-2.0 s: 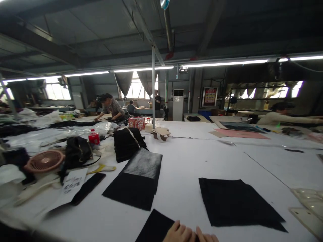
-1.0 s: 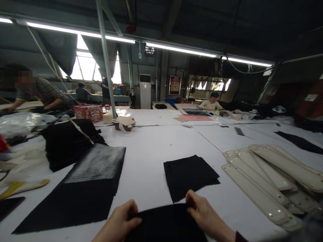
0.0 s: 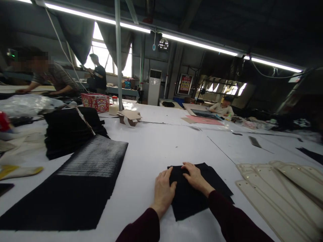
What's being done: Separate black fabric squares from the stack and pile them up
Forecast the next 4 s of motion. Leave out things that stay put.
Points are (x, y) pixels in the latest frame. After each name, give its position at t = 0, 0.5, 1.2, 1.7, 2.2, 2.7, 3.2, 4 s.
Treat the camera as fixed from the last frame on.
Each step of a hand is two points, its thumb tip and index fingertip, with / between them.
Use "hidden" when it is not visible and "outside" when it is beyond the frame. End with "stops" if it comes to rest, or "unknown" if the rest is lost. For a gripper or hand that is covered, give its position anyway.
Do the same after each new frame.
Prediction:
black fabric piece with folded edge: (191, 193) (199, 187) (195, 191) (195, 189) (192, 194) (191, 193) stops
small pile of black fabric pieces: (203, 186) (203, 186) (203, 186) (203, 186) (203, 186) (203, 186) (203, 186) (192, 189)
left hand: (173, 183)/(172, 168) (194, 193)/(194, 182) (182, 190)/(180, 173) (179, 183)/(174, 169) (166, 183)/(169, 179) (169, 182)/(169, 179) (172, 183)/(172, 174) (170, 177)/(172, 171)
right hand: (186, 175)/(181, 169) (211, 173)/(207, 174) (195, 173)/(192, 172) (204, 173)/(202, 175) (186, 181)/(180, 176) (186, 179)/(181, 174) (192, 179)/(187, 175) (194, 174)/(192, 174)

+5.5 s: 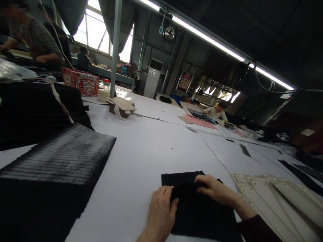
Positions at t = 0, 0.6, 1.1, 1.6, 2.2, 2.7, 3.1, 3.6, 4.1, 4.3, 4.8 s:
small pile of black fabric pieces: (196, 203) (198, 202) (198, 203) (199, 201) (204, 201) (197, 201) (198, 202) (196, 200) (194, 200) (194, 200) (189, 198)
left hand: (172, 199)/(176, 192) (174, 195)/(170, 176) (174, 186)/(169, 170) (182, 188)/(177, 177) (181, 188)/(184, 189) (174, 187)/(178, 185) (175, 188)/(182, 185) (173, 186)/(182, 181) (173, 185)/(176, 180) (173, 185)/(176, 172) (172, 180)/(170, 177)
right hand: (199, 190)/(197, 190) (212, 182)/(214, 172) (207, 187)/(208, 174) (199, 182)/(197, 176) (210, 184)/(204, 183) (196, 180)/(190, 178) (199, 182)/(194, 179) (196, 184)/(191, 177) (194, 180)/(191, 176) (196, 181)/(189, 174) (191, 178)/(187, 175)

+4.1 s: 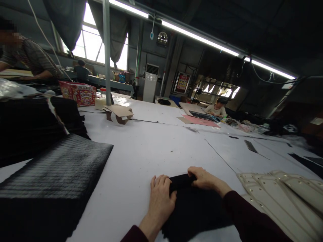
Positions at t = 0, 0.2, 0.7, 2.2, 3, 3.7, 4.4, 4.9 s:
small pile of black fabric pieces: (193, 208) (193, 209) (190, 206) (201, 214) (220, 230) (214, 237) outside outside
left hand: (172, 192)/(174, 186) (172, 192)/(174, 177) (170, 187)/(169, 183) (206, 194)/(197, 187) (218, 210)/(217, 194) (214, 215)/(214, 198) (205, 211)/(196, 203) unknown
right hand: (195, 185)/(191, 180) (197, 186)/(189, 178) (192, 183)/(187, 179) (244, 228)/(237, 214) (254, 233)/(246, 207) (245, 233)/(231, 215) outside/(246, 220) unknown

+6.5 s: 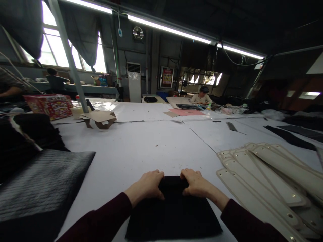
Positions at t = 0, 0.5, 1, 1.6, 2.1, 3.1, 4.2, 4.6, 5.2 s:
small pile of black fabric pieces: (173, 210) (173, 208) (171, 206) (172, 206) (171, 208) (170, 212) (155, 185) (160, 184) (160, 184)
left hand: (163, 201)/(164, 181) (164, 202)/(166, 182) (164, 198)/(161, 182) (162, 198)/(165, 174) (161, 199)/(163, 180) (161, 198)/(165, 178) (148, 174)/(145, 159) outside outside
right hand: (185, 195)/(183, 182) (183, 197)/(177, 180) (182, 190)/(181, 181) (183, 193)/(178, 179) (183, 195)/(181, 185) (183, 196)/(178, 184) (165, 176)/(163, 165) (100, 203)/(109, 190) (23, 226)/(50, 211)

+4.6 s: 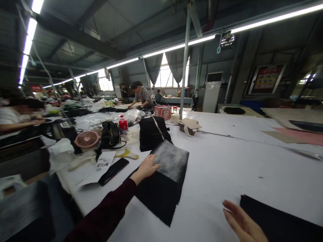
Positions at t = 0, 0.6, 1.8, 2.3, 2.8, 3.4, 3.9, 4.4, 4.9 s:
black fabric piece with grey patch: (163, 180) (163, 180) (139, 196) (131, 197) (73, 207) outside outside outside outside
left hand: (162, 165)/(160, 158) (147, 163)/(146, 160) (139, 241)/outside (114, 190)/(117, 191) (81, 191)/(88, 189) outside (185, 241)/outside (184, 234)/(193, 222) (185, 232)/(191, 221)
right hand: (218, 206)/(216, 198) (172, 184)/(177, 183) (168, 241)/(165, 241) (146, 237)/(140, 236) (152, 226)/(147, 227) outside (200, 234)/(195, 227) outside/(188, 224) outside/(187, 224)

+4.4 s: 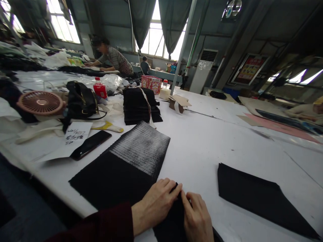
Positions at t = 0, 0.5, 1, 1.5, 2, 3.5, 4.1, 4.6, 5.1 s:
black fabric piece with grey patch: (174, 218) (174, 217) (175, 218) (174, 219) (173, 223) outside outside outside outside
left hand: (176, 198)/(184, 188) (176, 196)/(182, 187) (176, 195)/(182, 185) (176, 195)/(181, 187) (179, 197)/(187, 187) (188, 221)/(205, 214) (202, 240)/(218, 235) outside outside
right hand: (188, 204)/(180, 190) (186, 203)/(178, 189) (186, 203)/(179, 190) (186, 203)/(180, 190) (187, 203)/(180, 192) outside/(210, 231) outside outside outside

